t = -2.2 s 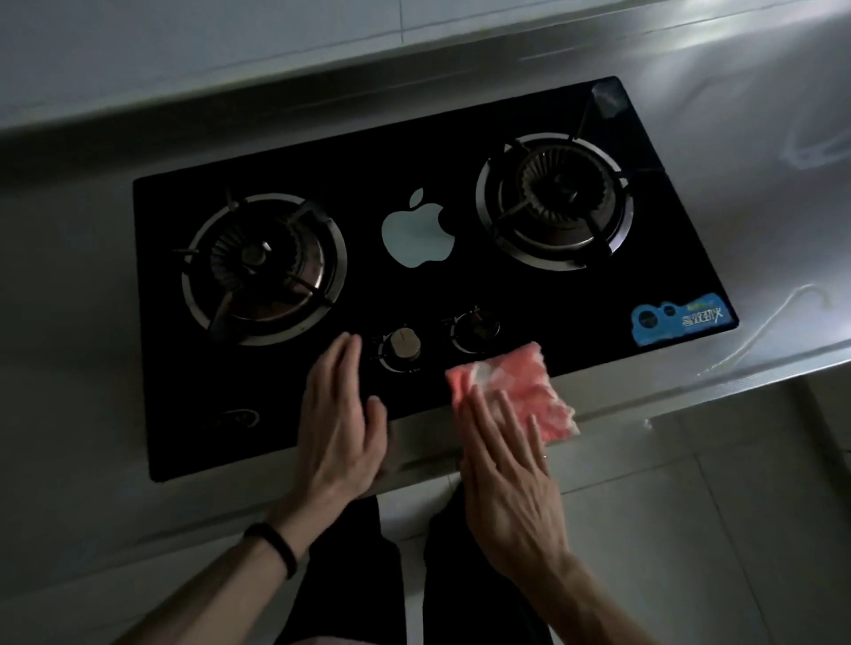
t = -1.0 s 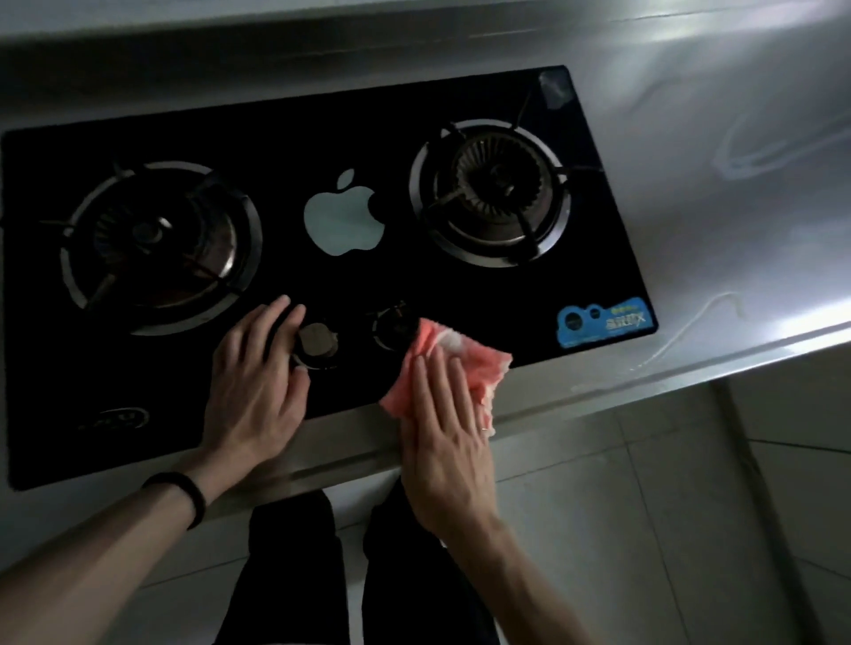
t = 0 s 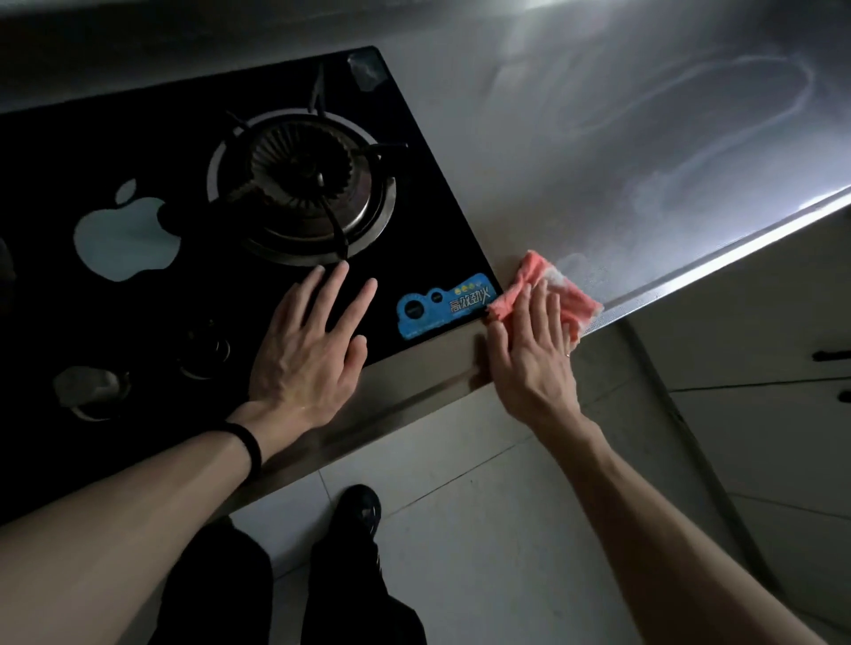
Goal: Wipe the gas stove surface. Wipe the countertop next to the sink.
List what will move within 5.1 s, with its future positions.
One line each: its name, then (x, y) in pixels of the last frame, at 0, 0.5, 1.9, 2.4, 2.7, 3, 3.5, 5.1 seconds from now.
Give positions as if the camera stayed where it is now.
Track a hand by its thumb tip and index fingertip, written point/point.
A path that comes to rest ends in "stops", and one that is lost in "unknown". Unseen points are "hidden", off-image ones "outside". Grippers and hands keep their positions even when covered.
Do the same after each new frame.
pink and white cloth: (545, 301) (450, 356) (541, 310) (559, 212) (594, 279) (583, 282) (462, 106) (505, 16)
left hand: (356, 334)/(364, 280) (356, 337)/(366, 279) (353, 343)/(363, 286) (467, 282)/(466, 221) (443, 201)/(428, 149) (445, 195)/(415, 156) (445, 201)/(416, 158) (442, 207)/(413, 163)
right hand: (495, 322)/(534, 285) (390, 392)/(442, 344) (471, 337)/(524, 303) (547, 251)/(528, 215) (599, 310)/(575, 269) (559, 296)/(550, 260) (437, 121)/(426, 90) (484, 36)/(470, 4)

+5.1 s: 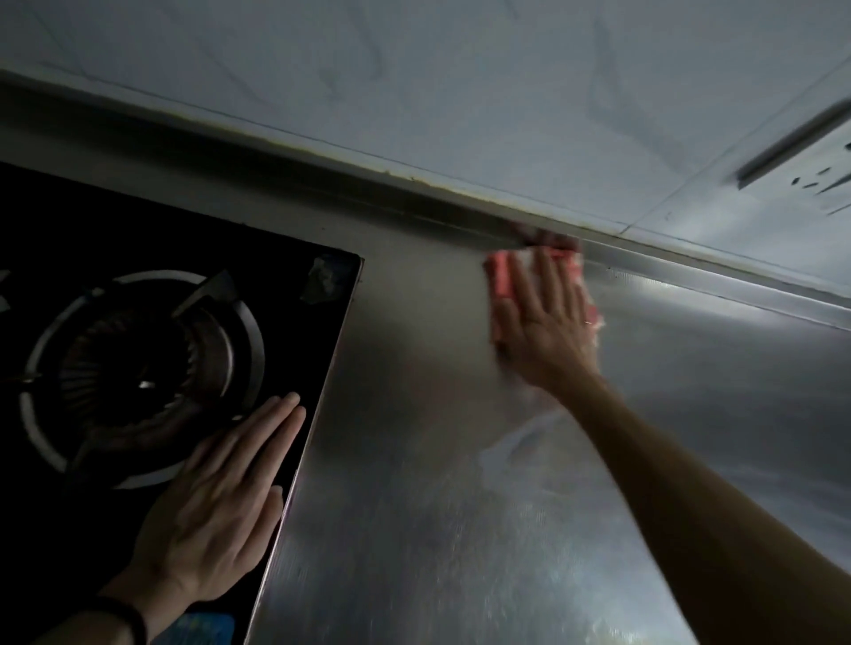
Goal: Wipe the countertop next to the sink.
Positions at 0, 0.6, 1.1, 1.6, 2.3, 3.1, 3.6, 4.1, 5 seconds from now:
pink and white cloth: (540, 297) (418, 484) (425, 335) outside outside (513, 532) (521, 375) outside (556, 639)
left hand: (273, 486)/(294, 407) (274, 490)/(294, 407) (277, 484)/(296, 405) (274, 481)/(296, 403) (398, 473)/(404, 398) stops
right hand: (498, 305)/(512, 260) (364, 504)/(387, 442) (379, 333)/(400, 290) outside outside (458, 560)/(471, 496) (471, 384)/(488, 333) outside/(449, 613) outside/(524, 584)

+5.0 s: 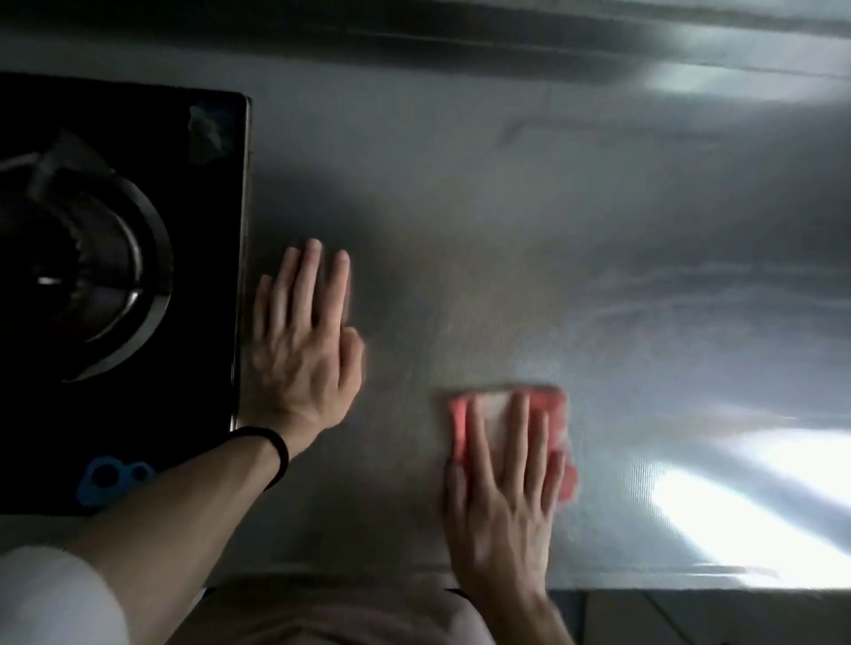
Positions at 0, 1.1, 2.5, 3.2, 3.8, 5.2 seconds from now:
pink and white cloth: (511, 444) (546, 472) (656, 523) (667, 192) (668, 405) (666, 112)
left hand: (345, 328)/(332, 253) (346, 329)/(330, 253) (356, 330)/(343, 249) (524, 290)/(524, 225) (522, 295)/(521, 225) (521, 297)/(518, 227)
right hand: (460, 464)/(479, 406) (494, 496)/(505, 434) (598, 515)/(640, 470) (617, 194)/(641, 138) (622, 414)/(609, 374) (637, 118)/(651, 62)

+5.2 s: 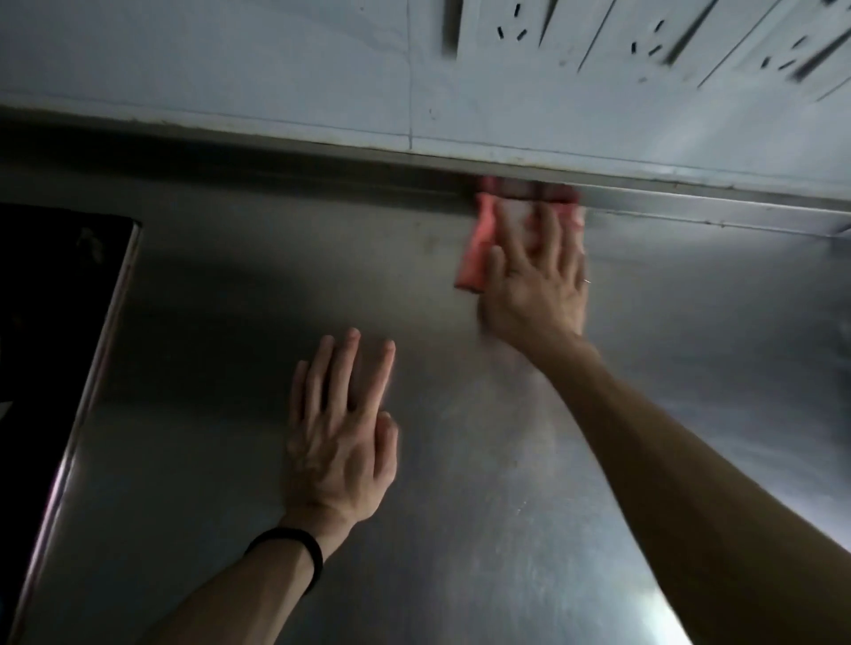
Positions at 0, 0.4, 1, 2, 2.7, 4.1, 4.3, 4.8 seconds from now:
pink and white cloth: (523, 246) (643, 280) (552, 620) (616, 505) outside (719, 623) (726, 378) outside
left hand: (379, 416)/(380, 345) (381, 410)/(379, 342) (379, 415)/(380, 345) (380, 414)/(379, 344) (381, 413)/(379, 344) (569, 434)/(577, 363) stops
right hand: (494, 251)/(506, 204) (603, 269)/(633, 229) (497, 628)/(508, 553) (576, 507)/(603, 448) outside/(360, 601) (660, 628)/(684, 557) (683, 377)/(706, 326) outside

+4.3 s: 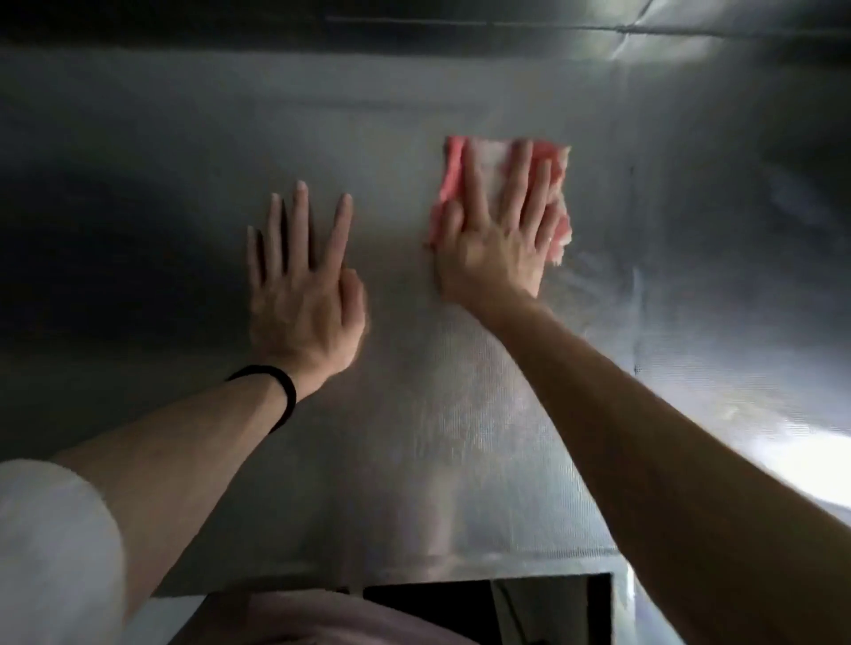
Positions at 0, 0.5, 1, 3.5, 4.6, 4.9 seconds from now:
pink and white cloth: (501, 198) (514, 522) (571, 89) (520, 325) (558, 431) (669, 453)
left hand: (342, 271)/(335, 196) (344, 273)/(336, 195) (344, 273)/(337, 197) (345, 271)/(337, 196) (342, 275)/(336, 198) (432, 288)/(442, 203)
right hand: (456, 201)/(479, 143) (473, 556)/(481, 487) (528, 92)/(549, 40) (474, 335)/(475, 288) (516, 444)/(538, 383) (628, 446)/(680, 406)

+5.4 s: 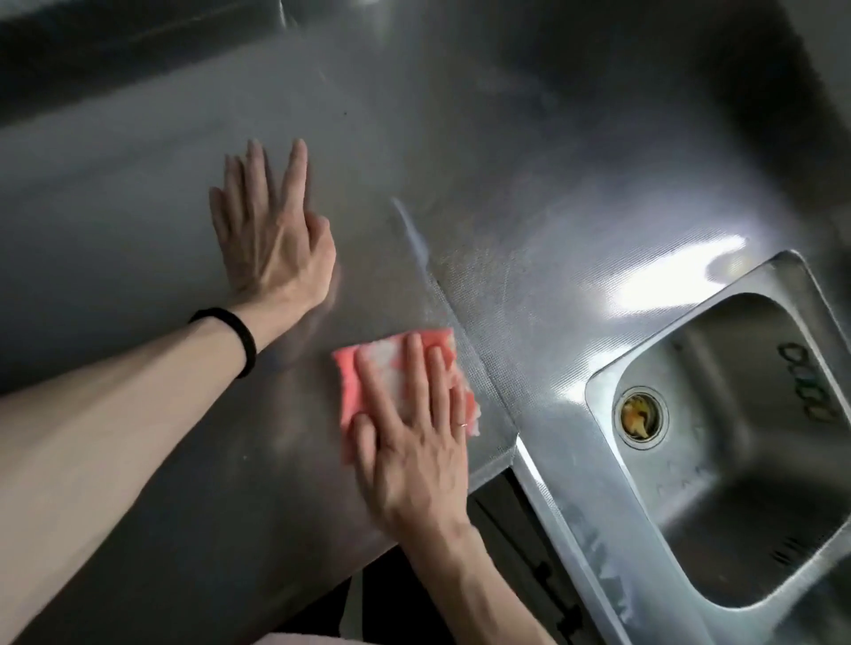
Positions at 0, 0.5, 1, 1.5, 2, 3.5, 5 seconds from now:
pink and white cloth: (404, 391) (451, 265) (463, 286) (349, 43) (508, 22) (569, 197) (775, 178)
left hand: (307, 220)/(290, 145) (317, 219)/(295, 145) (317, 221)/(294, 146) (320, 221)/(295, 152) (320, 220)/(294, 150) (351, 212)/(336, 145) (479, 200)/(497, 137)
right hand: (362, 423)/(370, 355) (413, 297)/(408, 233) (432, 322)/(422, 260) (310, 58)/(306, 2) (472, 31)/outside (531, 216)/(553, 166) (748, 177)/(770, 150)

